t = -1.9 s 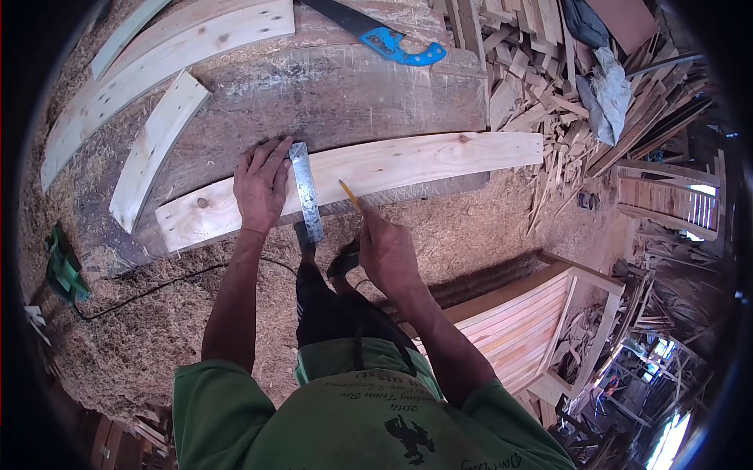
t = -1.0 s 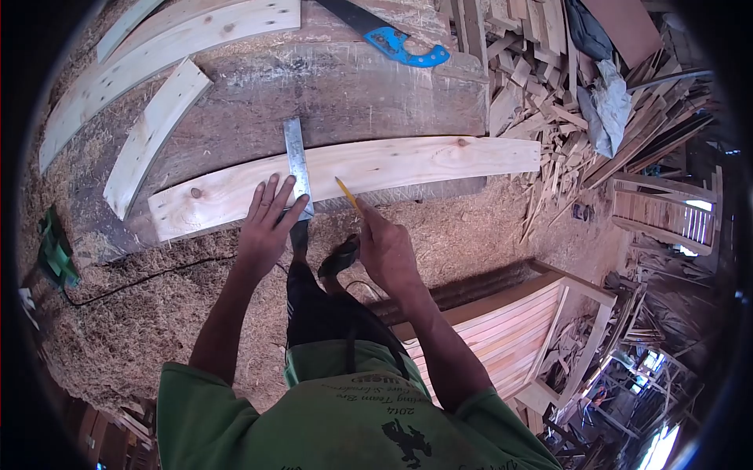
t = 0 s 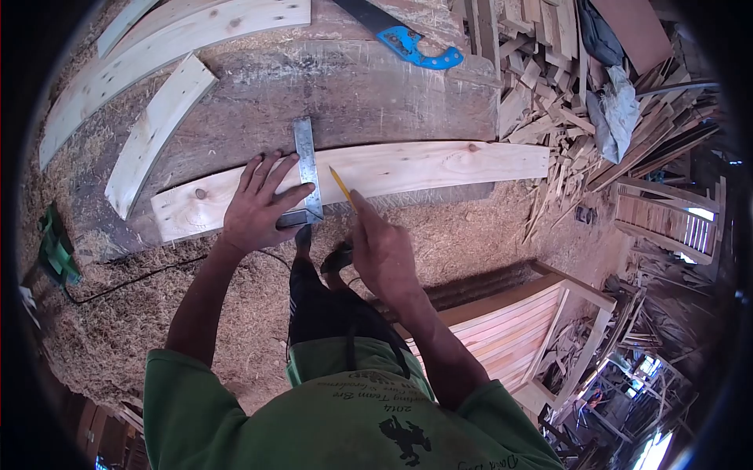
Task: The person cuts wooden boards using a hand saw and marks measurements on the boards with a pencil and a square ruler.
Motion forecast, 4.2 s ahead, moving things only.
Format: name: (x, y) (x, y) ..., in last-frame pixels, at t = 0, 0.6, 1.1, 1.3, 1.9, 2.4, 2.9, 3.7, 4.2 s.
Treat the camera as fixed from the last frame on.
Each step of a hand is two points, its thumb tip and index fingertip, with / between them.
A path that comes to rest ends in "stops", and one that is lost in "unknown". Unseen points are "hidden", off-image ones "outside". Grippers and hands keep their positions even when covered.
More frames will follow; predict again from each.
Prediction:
metal try square: (308, 176) (308, 177) (232, 101) (231, 114) stops
yellow pencil: (342, 186) (366, 251) (634, 463) (647, 453) hidden hidden hidden hidden hidden
hand saw with blue handle: (391, 32) (391, 32) (391, 32) (391, 32) (391, 32) (401, 20) (572, 91) (562, 144) (565, 151)
long pale wooden board: (367, 169) (367, 169) (367, 169) (393, 153) (449, 151) (483, 142) (495, 129) (486, 118) (488, 121)
left hand: (294, 223)/(311, 187) (295, 225)/(310, 190) (244, 154)/(213, 127) (296, 215)/(294, 154) (441, 161)/(440, 107) (488, 133)/(486, 81) (500, 109)/(496, 74) (503, 86)/(491, 74) (503, 86)/(491, 73)
right hand: (358, 224)/(356, 194) (389, 278)/(384, 258) (630, 466)/(635, 455) (645, 461)/(648, 455) (570, 84)/(565, 71) (430, 57)/(431, 45) (589, 162)/(585, 142) (565, 183)/(555, 169) (567, 190)/(558, 180)

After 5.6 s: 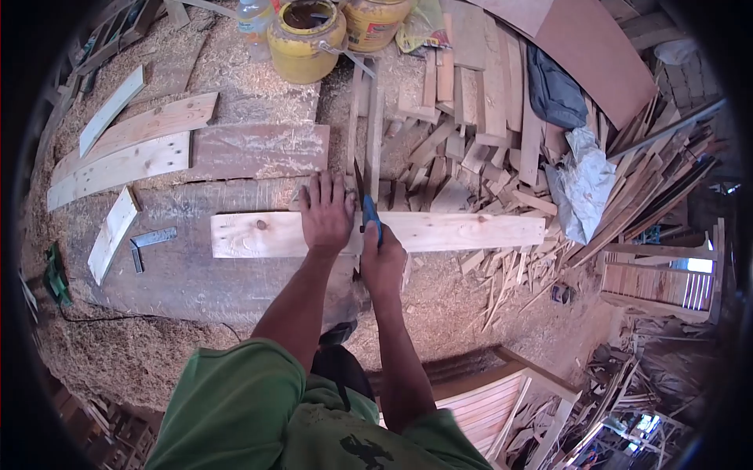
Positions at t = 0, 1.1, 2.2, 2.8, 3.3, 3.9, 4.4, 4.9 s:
hand saw with blue handle: (367, 206) (378, 258) (384, 300) (375, 255) (373, 252) (369, 207) stops
right hand: (373, 237)/(375, 233) (386, 294)/(385, 290) (393, 341)/(394, 333) (380, 296)/(383, 290) (380, 298)/(382, 294) (369, 236)/(374, 237) stops

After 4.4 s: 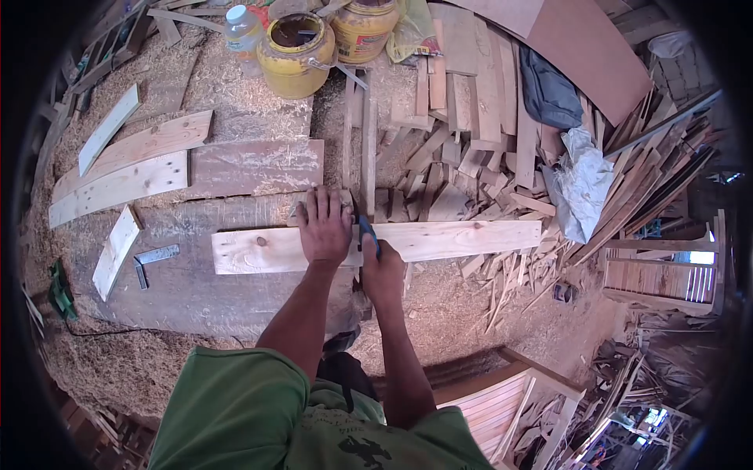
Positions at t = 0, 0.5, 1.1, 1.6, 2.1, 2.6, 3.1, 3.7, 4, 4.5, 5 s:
hand saw with blue handle: (364, 223) (364, 225) (372, 262) (373, 271) (374, 286) (380, 313) (380, 323) (379, 323) (372, 277) (374, 288) (377, 302)
right hand: (369, 248)/(370, 254) (370, 253)/(372, 253) (377, 293)/(379, 291) (379, 304)/(381, 301) (383, 317)/(381, 315) (385, 345)/(390, 334) (389, 349)/(390, 340) (386, 346)/(388, 337) (375, 310)/(378, 301) (375, 323)/(381, 314) (384, 334)/(384, 323)

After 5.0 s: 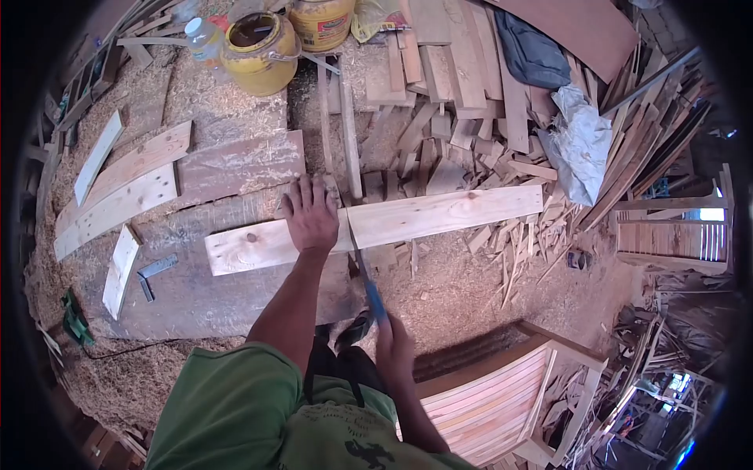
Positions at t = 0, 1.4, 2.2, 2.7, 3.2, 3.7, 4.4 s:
hand saw with blue handle: (369, 284) (360, 248) (365, 268) (365, 271) (364, 267) (362, 267) (369, 290)
right hand: (379, 317)/(380, 305) (362, 283)/(370, 268) (366, 297)/(375, 284) (365, 300)/(375, 287) (365, 297)/(373, 286) (363, 297)/(371, 286) (371, 321)/(379, 303)

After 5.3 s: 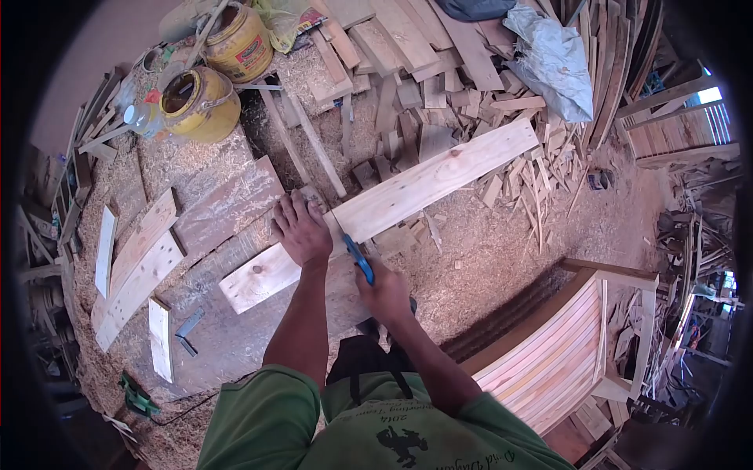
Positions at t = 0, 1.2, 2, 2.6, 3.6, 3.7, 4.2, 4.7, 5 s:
hand saw with blue handle: (353, 249) (388, 304) (398, 283) (244, 224) (256, 238) stops
long pale wooden board: (381, 206) (403, 231) (403, 231) (403, 231) (403, 231) (403, 231) (410, 231) (415, 246) (414, 312)
short sawn board piece with a knot: hidden (280, 264) (282, 257) (206, 304) (107, 252) stops
left hand: (311, 204)/(294, 191) (311, 204)/(295, 192) (328, 220)/(297, 197) (199, 324)/(175, 295) (370, 260)/(359, 236) (374, 259)/(360, 236) (373, 259)/(360, 244) (380, 267)/(367, 242) (386, 353)/(375, 312)
right hand: (366, 278)/(371, 266) (398, 325)/(401, 309) (409, 317)/(410, 298) (271, 275)/(267, 248) (416, 254)/(421, 245) (417, 255)/(425, 241) (394, 238)/(414, 216) (422, 263)/(426, 257) (411, 326)/(413, 316)

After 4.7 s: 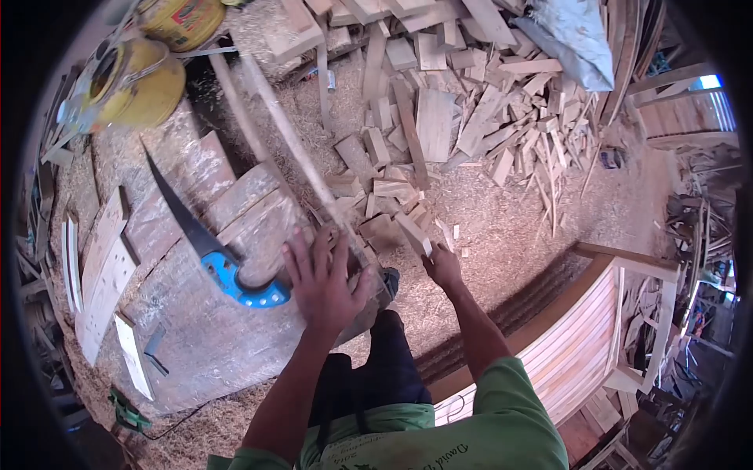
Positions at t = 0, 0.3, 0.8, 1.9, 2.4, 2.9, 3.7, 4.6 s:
long pale wooden board: (415, 235) (410, 335) (235, 405) (205, 379) stops
short pale wooden board: (133, 356) (133, 356) (133, 356) (134, 346) (181, 392) (183, 387) (183, 388) (188, 379)
left hand: (365, 272)/(344, 237) (375, 398)/(355, 350) (176, 397)/(179, 388) (156, 381)/(129, 365) (182, 406)/(148, 388) (168, 387)/(164, 380) (166, 386)/(167, 379) (155, 377)/(164, 394)
right hand: (424, 256)/(429, 249) (412, 348)/(414, 335) (215, 394)/(208, 381) (236, 384)/(252, 366) (218, 384)/(228, 362) (216, 390)/(211, 374) (215, 392)/(209, 378) unknown

